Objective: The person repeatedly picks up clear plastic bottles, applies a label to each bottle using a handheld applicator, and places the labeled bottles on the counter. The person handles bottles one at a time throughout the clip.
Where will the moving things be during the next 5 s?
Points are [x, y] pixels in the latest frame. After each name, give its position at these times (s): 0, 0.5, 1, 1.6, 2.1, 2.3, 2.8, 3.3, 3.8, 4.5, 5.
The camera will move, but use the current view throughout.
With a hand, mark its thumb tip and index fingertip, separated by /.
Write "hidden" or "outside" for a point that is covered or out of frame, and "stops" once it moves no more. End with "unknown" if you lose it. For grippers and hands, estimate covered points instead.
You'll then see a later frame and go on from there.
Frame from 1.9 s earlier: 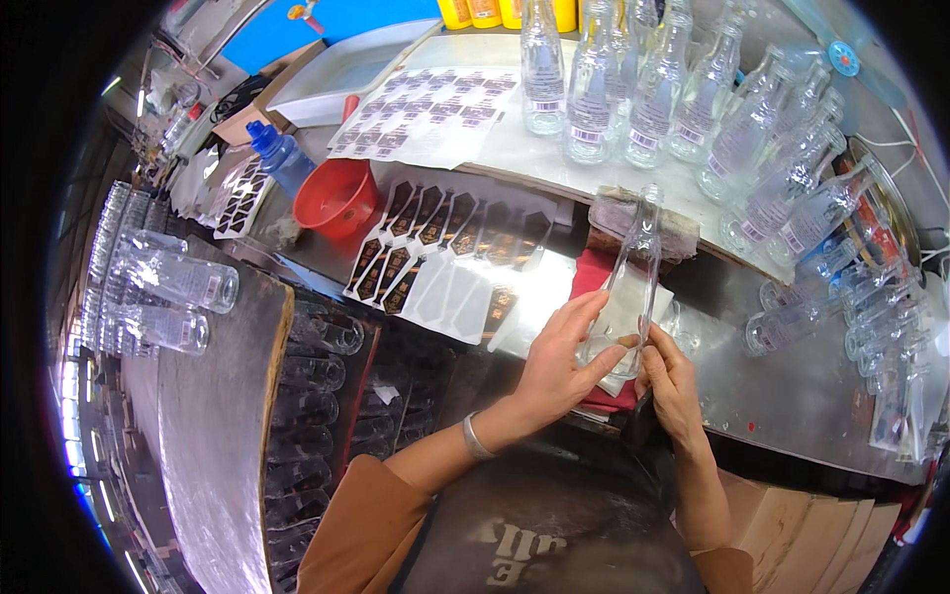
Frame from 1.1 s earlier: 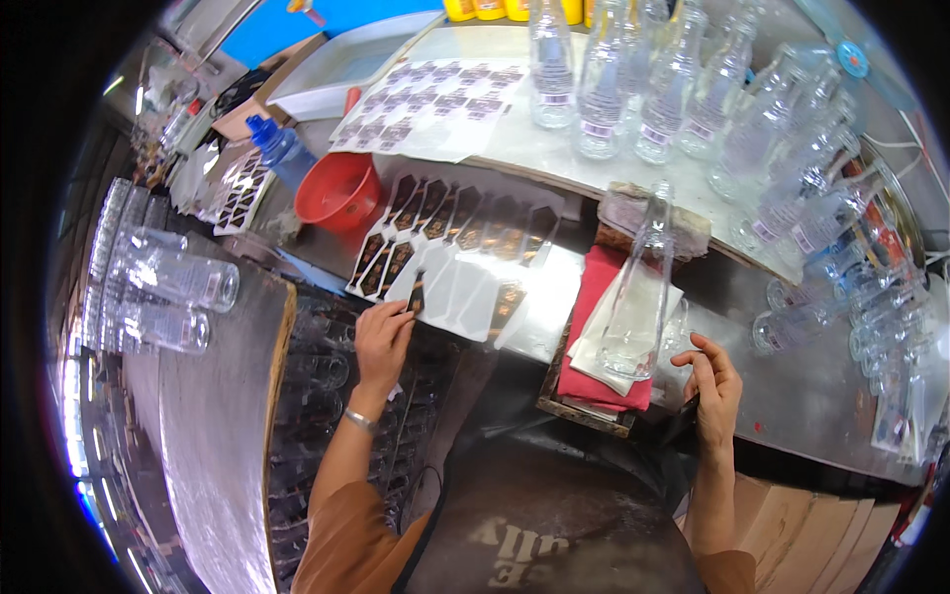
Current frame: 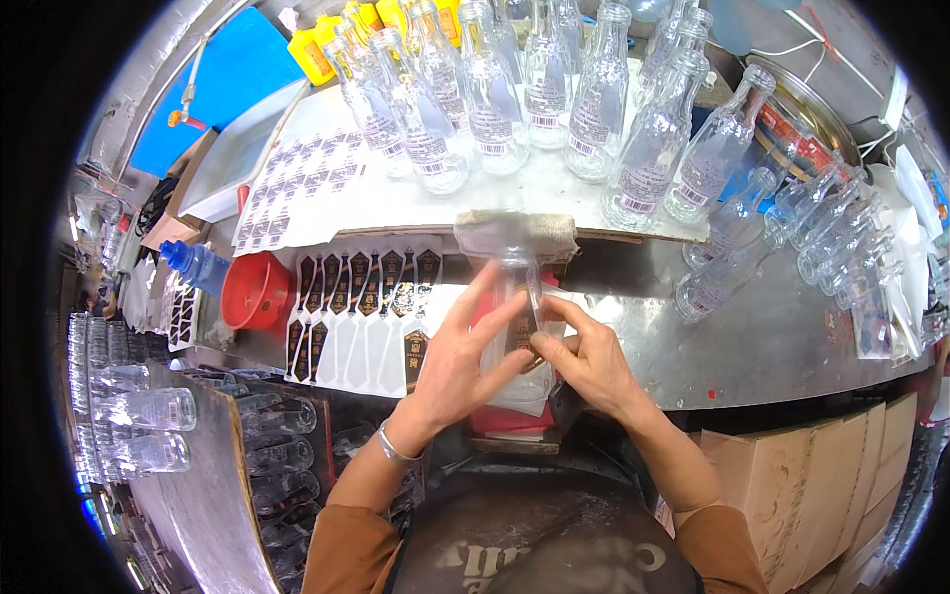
black squeegee card: hidden hidden hidden hidden hidden hidden hidden hidden [571, 399] [595, 305] [550, 238]
left hand: [523, 356]/[525, 295] [518, 338]/[516, 280] [524, 357]/[499, 283] [512, 354]/[493, 305] [513, 351]/[492, 304] [515, 351]/[494, 304] [505, 349]/[492, 305] [507, 353]/[494, 305] [517, 327]/[506, 271] stops
right hand: [537, 338]/[545, 300] [533, 339]/[544, 306] [540, 354]/[549, 308] [538, 355]/[543, 321] [537, 353]/[541, 323] [537, 354]/[542, 323] [551, 339]/[545, 321] [539, 353]/[542, 324] [538, 347]/[544, 321] [608, 282]/[600, 272] [553, 234]/[542, 205]

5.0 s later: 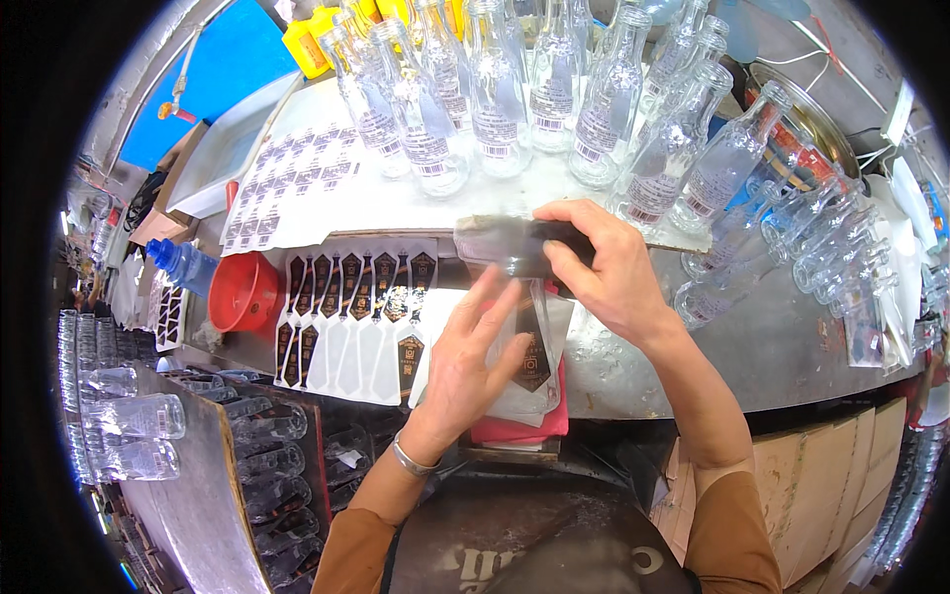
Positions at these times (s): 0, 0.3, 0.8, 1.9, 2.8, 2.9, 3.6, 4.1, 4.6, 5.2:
black squeegee card: [555, 245] [537, 234] [524, 418] [565, 243] [567, 339] [570, 335] [573, 320] [514, 278] [524, 270] [557, 382]
left hand: [520, 339]/[514, 281] [522, 335]/[476, 257] [525, 421]/[474, 314] [513, 412]/[473, 311] [502, 256]/[532, 282] [499, 254]/[534, 280] [484, 246]/[533, 256] [473, 250]/[510, 264] [450, 294]/[460, 270] [527, 411]/[496, 325]
right hand: [558, 241]/[548, 210] [545, 236]/[537, 204] [537, 406]/[523, 393] [571, 254]/[572, 218] [519, 268]/[528, 299] [522, 267]/[527, 298] [521, 251]/[539, 294] [532, 276]/[522, 254] [536, 304]/[527, 280] [566, 379]/[554, 359]

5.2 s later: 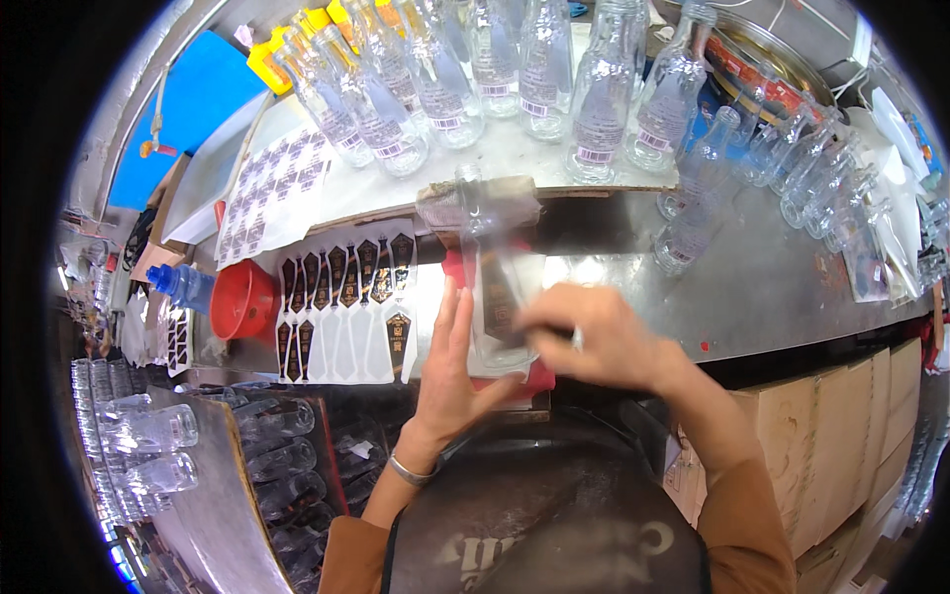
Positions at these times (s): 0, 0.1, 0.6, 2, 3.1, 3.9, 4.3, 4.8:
black squeegee card: [531, 333] [523, 230] [577, 363] hidden hidden [581, 376] [554, 358] [553, 357]
clear barcode label: hidden hidden hidden hidden [407, 249] [494, 291] stops
left hand: [514, 371]/[468, 286] [518, 363]/[474, 280] [527, 363]/[449, 273] [315, 227]/[305, 211] [409, 264]/[412, 237] [493, 314]/[487, 263] [483, 303]/[481, 254] [489, 303]/[486, 253]
right hand: [541, 329]/[524, 310] [539, 257]/[529, 234] [552, 306]/[524, 321] [515, 352]/[528, 304] [526, 365]/[531, 312] [543, 322]/[546, 289] [509, 295]/[517, 271] [507, 297]/[515, 273]

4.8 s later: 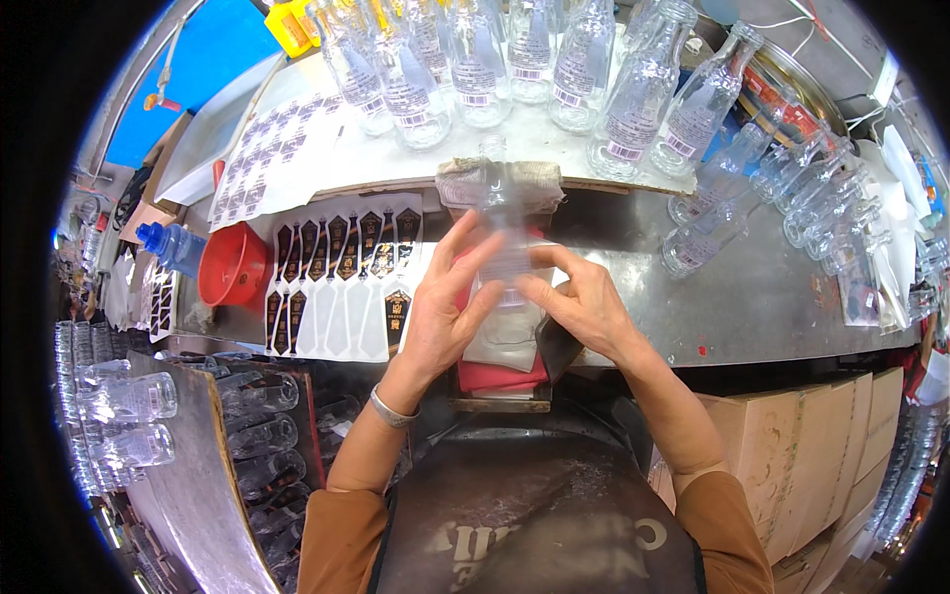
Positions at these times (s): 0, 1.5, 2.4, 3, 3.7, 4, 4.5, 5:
clear bottle: [505, 264] [506, 267] [501, 260] [503, 264] [502, 249] [498, 251] [566, 302] [794, 243]
black squeegee card: [558, 347] hidden [500, 265] [552, 238] [518, 294] [502, 321] [682, 283] [788, 261]
left hand: [498, 287]/[501, 236] [507, 347]/[467, 253] [508, 352]/[437, 266] [497, 355]/[476, 274] [515, 358]/[443, 269] [461, 287]/[433, 230] [561, 343]/[529, 251] [569, 337]/[568, 250]
right hand: [519, 282]/[525, 259] [540, 288]/[525, 268] [519, 288]/[506, 273] [558, 266]/[553, 238] [501, 285]/[504, 273] [531, 330]/[529, 314] [607, 298]/[609, 237] [794, 207]/[807, 198]

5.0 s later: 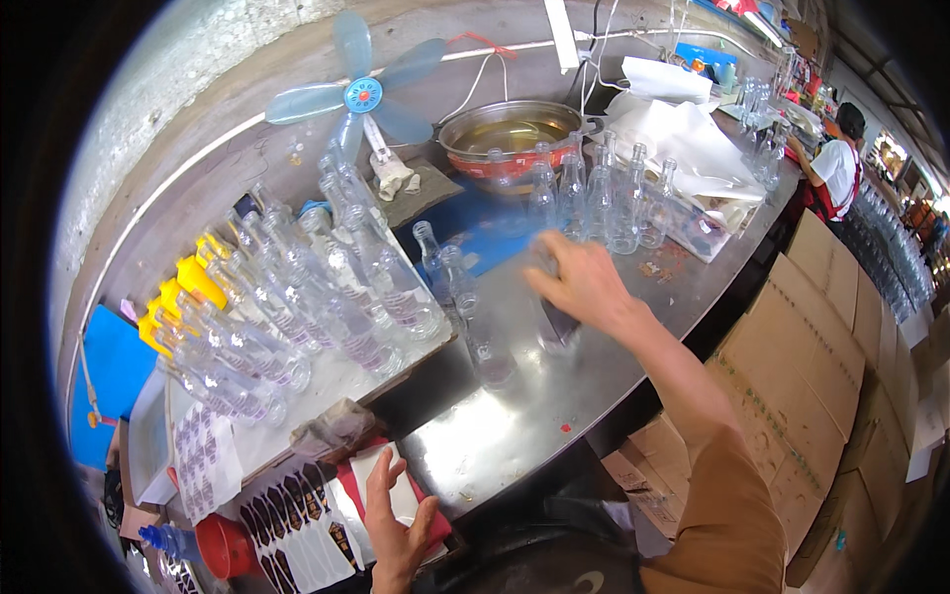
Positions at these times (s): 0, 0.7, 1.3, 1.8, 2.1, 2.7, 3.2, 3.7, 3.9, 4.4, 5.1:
clear bottle: [552, 297] [477, 244] [473, 250] [473, 250] [473, 250] hidden hidden hidden hidden hidden hidden
clear bottle: [543, 196] [543, 196] [545, 209] [489, 422] [376, 481] [353, 485] stops
black squeegee card: [560, 315] [485, 254] [502, 306] [529, 387] [418, 452] [475, 525] [477, 534] [430, 562] [422, 521] [426, 519] [430, 516]
black and gold tie-shaped label: [340, 539] [340, 539] [340, 539] [340, 539] [340, 539] hidden hidden hidden [401, 504] [397, 500] [390, 504]
left hand: [434, 501]/[386, 451] [422, 486]/[382, 444] [418, 499]/[385, 455] [450, 507]/[409, 453] [395, 500]/[354, 456] [379, 547]/[336, 524] [341, 572]/[354, 554] [329, 573]/[348, 516] [372, 524]/[333, 482] [378, 496]/[345, 458] [364, 487]/[348, 450]
right hand: [527, 272]/[539, 248] [456, 222]/[470, 204] [530, 187]/[542, 170] [450, 348]/[468, 313] [354, 397]/[351, 389] [431, 498]/[421, 467] [439, 510]/[423, 493] [381, 529]/[369, 525] [368, 496]/[367, 488] [379, 474]/[375, 445] [379, 491]/[374, 455]

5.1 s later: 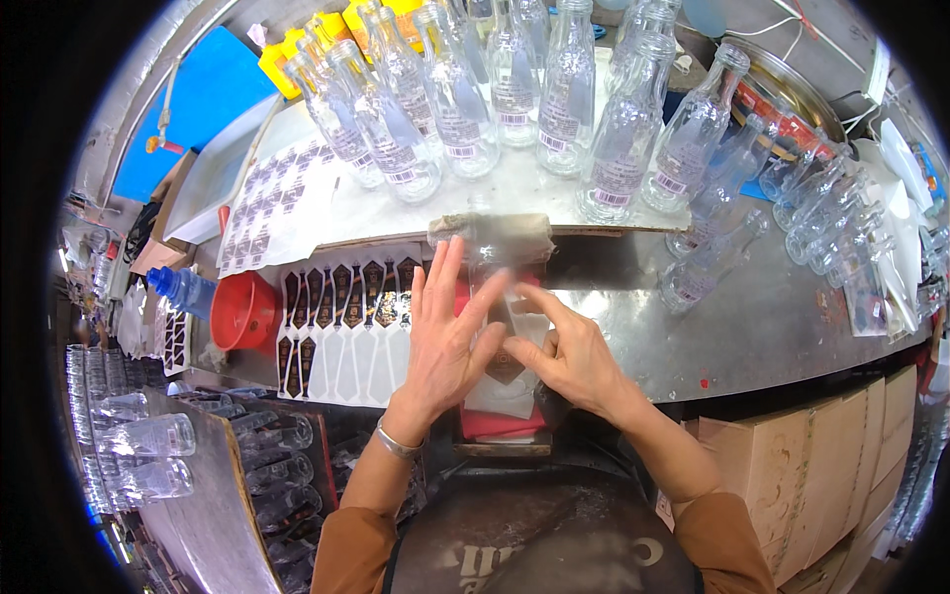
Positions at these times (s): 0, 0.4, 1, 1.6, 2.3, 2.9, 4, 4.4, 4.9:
black squeegee card: [551, 398] [547, 399] [566, 413] [560, 418] [525, 309] [527, 391] [555, 321] [557, 318] [474, 271]
right hand: [511, 340]/[523, 294] [508, 340]/[522, 293] [526, 346]/[529, 312] [521, 353]/[524, 319] [545, 291]/[538, 263] [534, 377]/[514, 366] [500, 253]/[514, 296] [528, 250]/[520, 274] [491, 290]/[476, 276]

